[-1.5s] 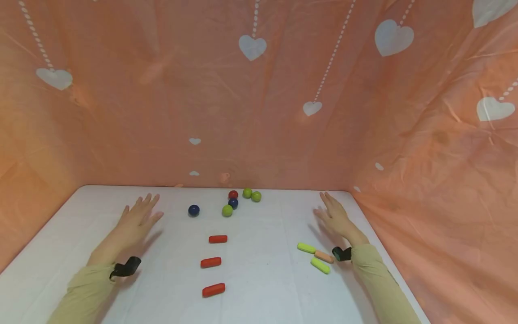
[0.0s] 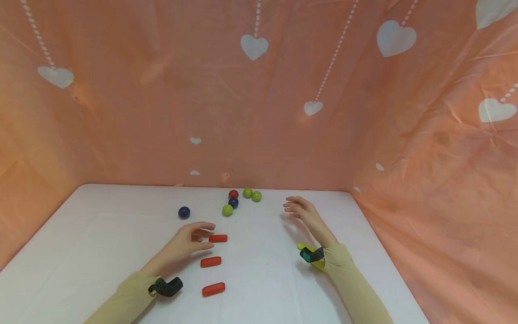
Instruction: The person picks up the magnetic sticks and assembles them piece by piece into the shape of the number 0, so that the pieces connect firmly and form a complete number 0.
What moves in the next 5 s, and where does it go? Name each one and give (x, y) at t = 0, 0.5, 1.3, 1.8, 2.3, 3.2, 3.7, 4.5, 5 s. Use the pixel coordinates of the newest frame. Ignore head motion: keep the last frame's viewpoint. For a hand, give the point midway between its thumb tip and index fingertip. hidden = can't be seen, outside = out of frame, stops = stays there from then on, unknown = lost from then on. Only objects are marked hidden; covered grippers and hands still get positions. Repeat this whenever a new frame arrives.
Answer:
red magnetic stick: (218, 238) (219, 239) (219, 239) (218, 239) (218, 239) (236, 227) (241, 231) (245, 232) (246, 232)
green magnetic ball: (257, 196) (257, 196) (256, 195) (257, 197) (259, 201) (256, 230) (257, 232) stops
left hand: (211, 237) (214, 240) (214, 240) (214, 241) (213, 240) (230, 228) (236, 231) (231, 229) (190, 205)
right hand: (284, 202) (269, 191) (255, 195) (252, 196) (255, 200) (251, 230) (253, 232) stops

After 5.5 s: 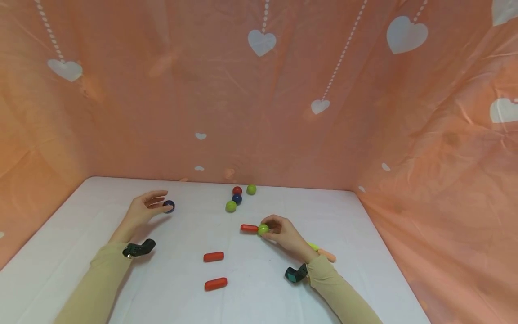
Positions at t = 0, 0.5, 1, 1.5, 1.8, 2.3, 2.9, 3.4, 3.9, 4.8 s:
red magnetic stick: (214, 257) (214, 257) (214, 257) (214, 257) (214, 257) (214, 257) (214, 257) (214, 257) (214, 257) (221, 245)
dark blue magnetic ball: (168, 206) (169, 206) (193, 214) (220, 226) (226, 224) (232, 226) stops
left hand: (166, 199) (169, 206) (192, 215) (219, 226) (225, 224) (230, 224) (224, 224) (211, 244) (216, 256) (221, 245)

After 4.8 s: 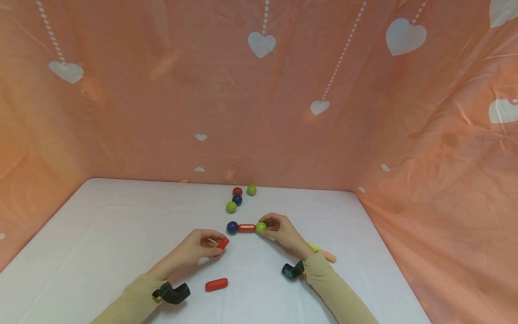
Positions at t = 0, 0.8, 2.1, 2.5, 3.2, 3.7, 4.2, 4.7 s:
red magnetic stick: (222, 246) (231, 241) (231, 241) (231, 241) (231, 241) (231, 240) (233, 234) (234, 231)
green magnetic ball: (231, 207) (231, 207) (231, 207) (231, 207) (232, 208) (229, 207) (216, 218) (220, 239)
left hand: (221, 246) (229, 240) (214, 210) (222, 205) (232, 208) (228, 207) (214, 217) (218, 238)

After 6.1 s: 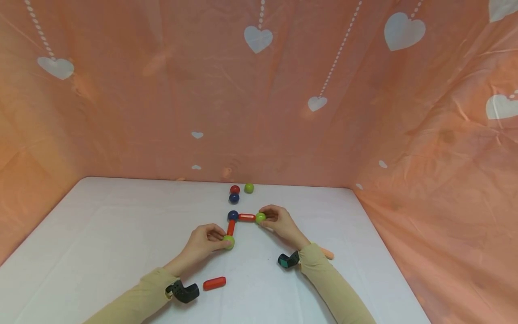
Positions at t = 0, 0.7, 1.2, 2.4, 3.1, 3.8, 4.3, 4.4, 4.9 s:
red magnetic stick: (215, 283) (215, 283) (215, 283) (216, 281) (223, 266) (227, 259) stops
left hand: (225, 241) (225, 240) (224, 241) (217, 281) (222, 262) (224, 256) stops
right hand: (256, 218) (257, 218) (257, 218) (257, 217) (256, 218) (256, 218) (255, 215) (255, 209) (252, 188)

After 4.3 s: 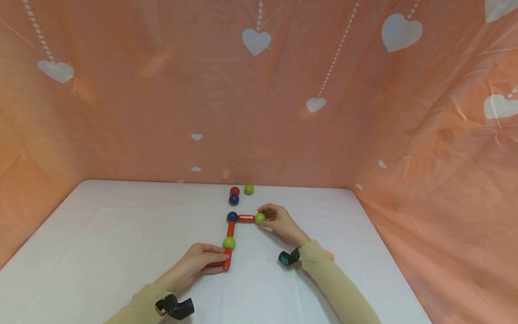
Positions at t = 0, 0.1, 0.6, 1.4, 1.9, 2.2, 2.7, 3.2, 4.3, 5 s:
green magnetic ball: (248, 190) (248, 190) (248, 190) (249, 191) (252, 193) (253, 190) (251, 229) (244, 263) (231, 278) (229, 276)
right hand: (255, 216) (255, 211) (252, 189) (243, 192) (246, 192) (248, 190) (246, 230) (238, 263) (227, 277) (225, 275)

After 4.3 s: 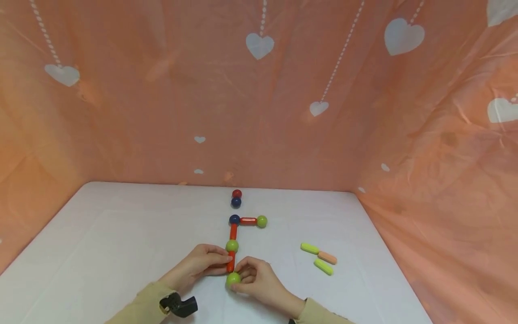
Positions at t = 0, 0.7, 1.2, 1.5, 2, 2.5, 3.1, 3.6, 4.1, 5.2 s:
lime green magnetic stick: (324, 267) (324, 267) (324, 267) (324, 267) (324, 267) (324, 267) (324, 267) (323, 266) (321, 271) (261, 272)
left hand: (227, 258) (227, 259) (227, 259) (227, 259) (225, 268) stops
right hand: (230, 280) (227, 278) (227, 279) (229, 280) (229, 281) (240, 275) (308, 252) (321, 264) (317, 270) (255, 275)

